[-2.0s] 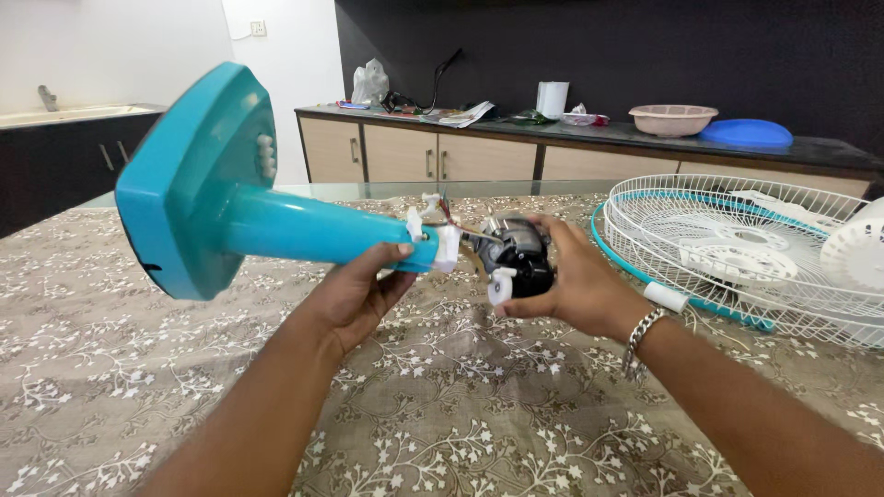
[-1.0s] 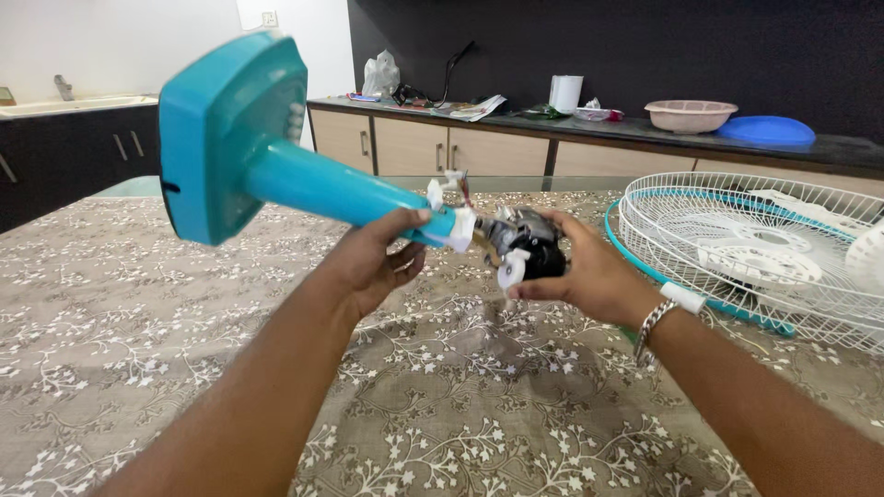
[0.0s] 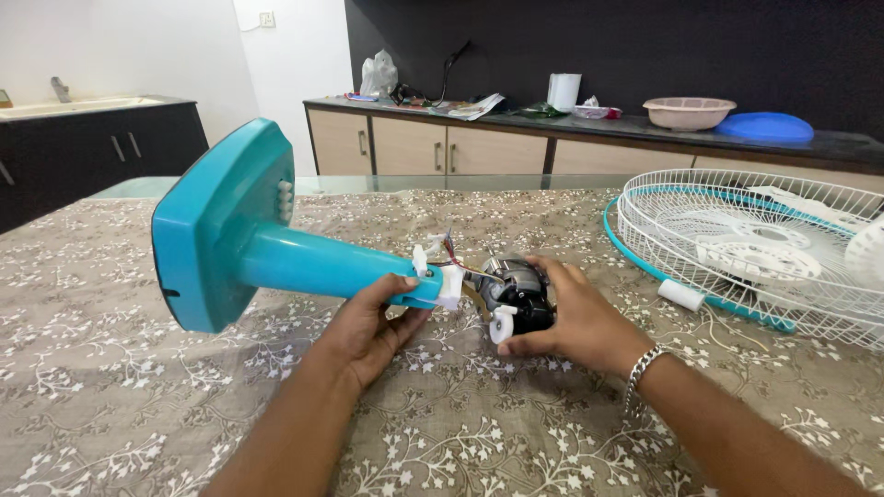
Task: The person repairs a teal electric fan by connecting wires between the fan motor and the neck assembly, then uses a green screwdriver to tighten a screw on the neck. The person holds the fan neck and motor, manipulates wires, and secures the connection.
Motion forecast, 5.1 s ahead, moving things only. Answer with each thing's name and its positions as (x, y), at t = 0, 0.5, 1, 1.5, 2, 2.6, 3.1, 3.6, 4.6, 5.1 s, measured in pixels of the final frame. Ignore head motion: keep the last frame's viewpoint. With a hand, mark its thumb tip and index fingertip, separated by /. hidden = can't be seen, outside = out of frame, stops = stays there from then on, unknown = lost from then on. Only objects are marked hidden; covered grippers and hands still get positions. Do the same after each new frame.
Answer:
right hand: (504, 358)/(530, 261) (553, 290)/(545, 274) (557, 295)/(543, 273) (552, 287)/(549, 281) (556, 283)/(548, 283) (435, 281)/(425, 272) (428, 291)/(420, 280) (437, 269)/(431, 258) (430, 273)/(427, 261) (431, 291)/(424, 274)

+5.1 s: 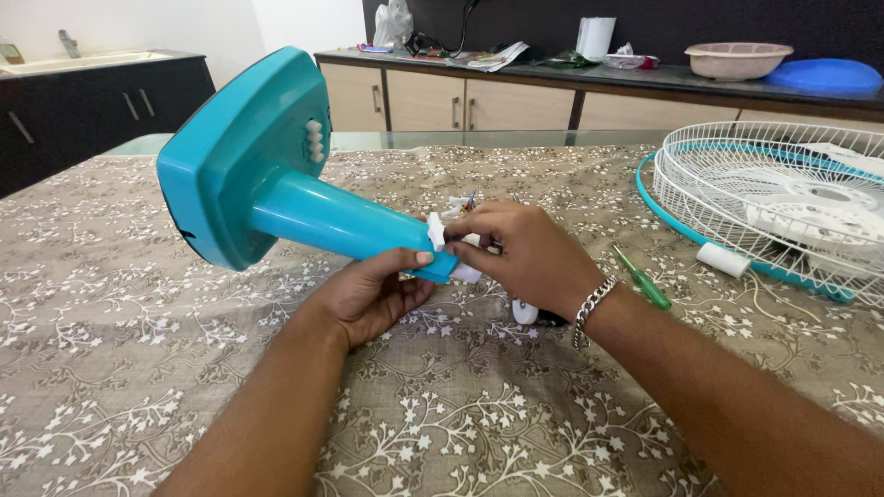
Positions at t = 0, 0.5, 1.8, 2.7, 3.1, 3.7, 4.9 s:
right hand: (453, 254)/(445, 236) (450, 257)/(450, 235) (453, 255)/(451, 236) (450, 252)/(462, 243) (450, 252)/(474, 236) (449, 267)/(453, 235) (445, 268)/(450, 231)

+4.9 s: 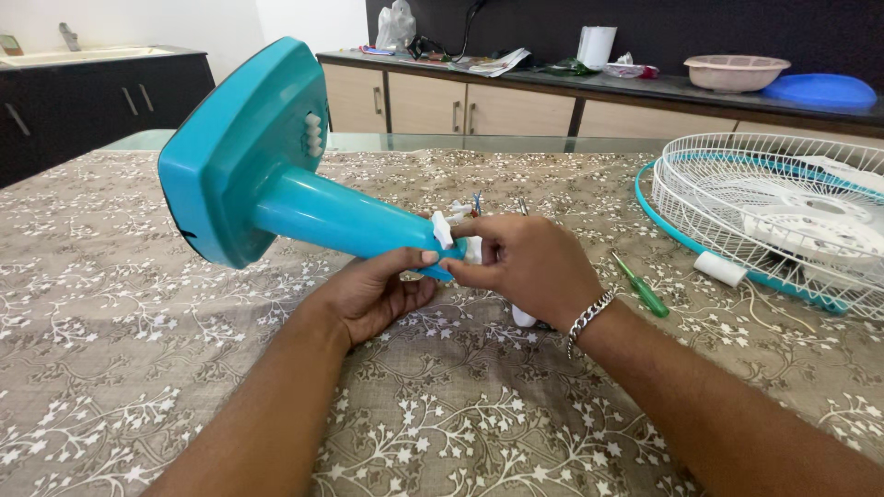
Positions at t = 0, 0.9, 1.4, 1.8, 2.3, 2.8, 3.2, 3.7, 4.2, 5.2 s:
left hand: (429, 255)/(431, 235) (428, 254)/(430, 234) (428, 255)/(430, 234) (428, 255)/(432, 237) (429, 254)/(429, 240) (429, 256)/(433, 247) (429, 255)/(433, 246) (428, 256)/(433, 246) (427, 255)/(429, 245) (441, 242)/(415, 217)
right hand: (446, 270)/(451, 233) (449, 269)/(456, 237) (447, 259)/(464, 243) (447, 267)/(451, 227) (448, 269)/(463, 245) (446, 274)/(458, 242) (443, 270)/(454, 234) (446, 267)/(463, 247) (494, 192)/(489, 199) (531, 277)/(554, 214)

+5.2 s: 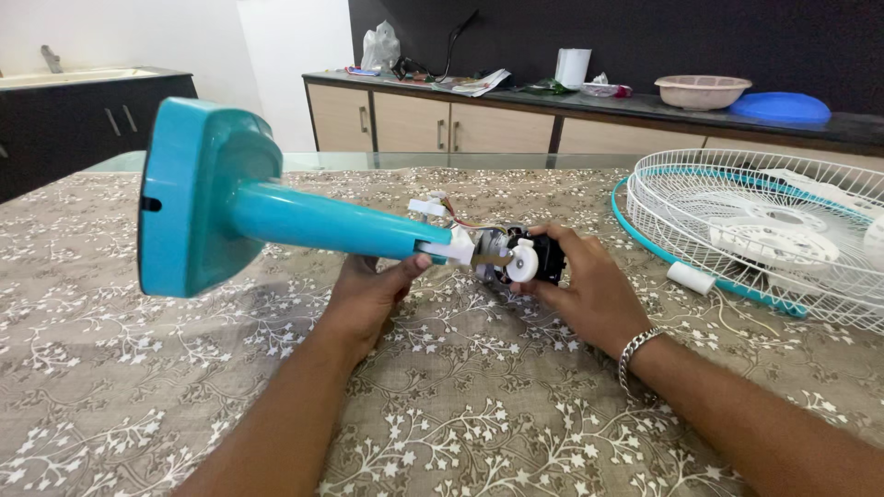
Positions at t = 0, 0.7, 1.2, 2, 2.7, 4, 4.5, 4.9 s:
teal fan body with motor: (287, 218) (245, 177) (288, 223) (296, 229) (300, 231) (290, 229) stops
green screwdriver: (617, 299) (617, 299) (617, 299) (617, 299) (565, 199) (464, 203) stops
left hand: (426, 260)/(401, 236) (386, 173)/(366, 169) (418, 220)/(382, 222) (408, 223)/(367, 237) (400, 230)/(377, 236) (381, 225)/(402, 231) stops
right hand: (513, 292)/(533, 231) (548, 141)/(564, 200) (517, 193)/(511, 216) (575, 249)/(600, 254) (557, 167)/(533, 178) (463, 191)/(456, 189) (458, 204)/(454, 200) (457, 207)/(453, 201)

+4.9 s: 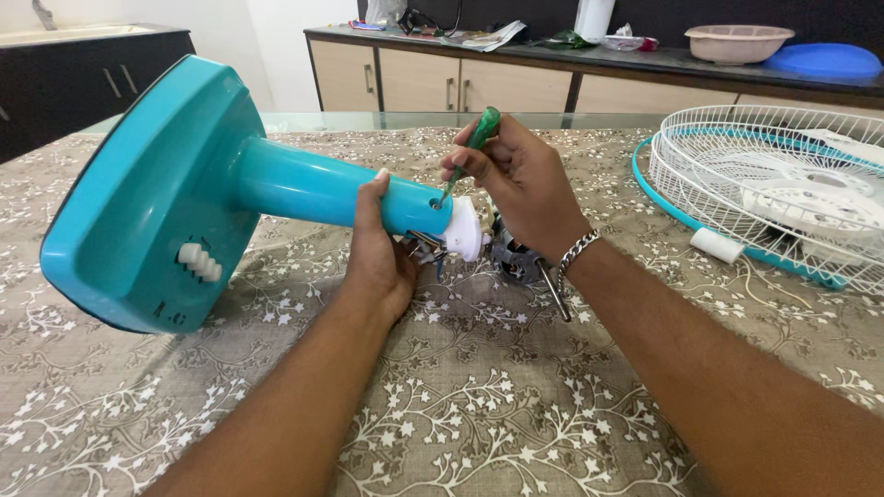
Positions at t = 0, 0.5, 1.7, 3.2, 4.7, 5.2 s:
green screwdriver: (470, 149) (468, 146) (445, 152) stops
right hand: (462, 155)/(459, 149) (459, 154)/(456, 144) (446, 151)/(424, 112) (440, 144)/(423, 95) (449, 143)/(431, 85) (450, 155)/(426, 100)

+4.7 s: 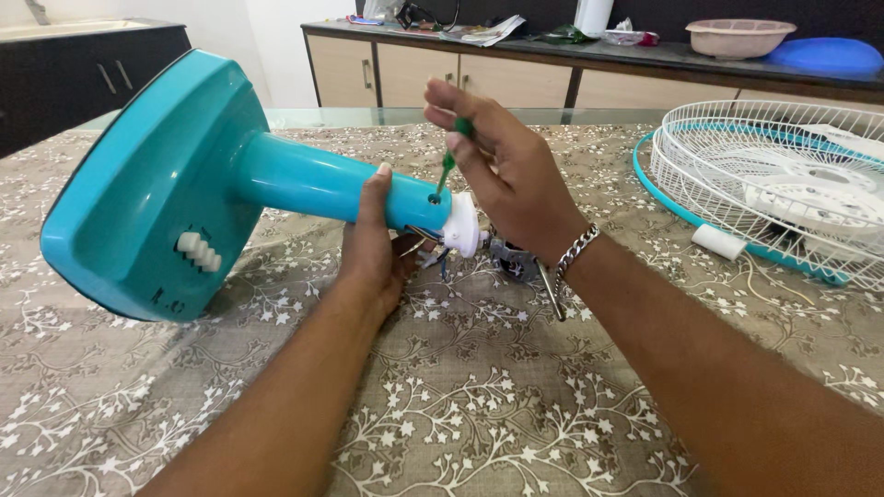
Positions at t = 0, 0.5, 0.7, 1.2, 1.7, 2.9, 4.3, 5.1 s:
right hand: (450, 140)/(433, 81) (451, 152)/(427, 97) (441, 159)/(422, 110) (441, 166)/(433, 119) (445, 166)/(426, 109) (450, 164)/(431, 99) (440, 161)/(435, 129) (441, 162)/(428, 100)

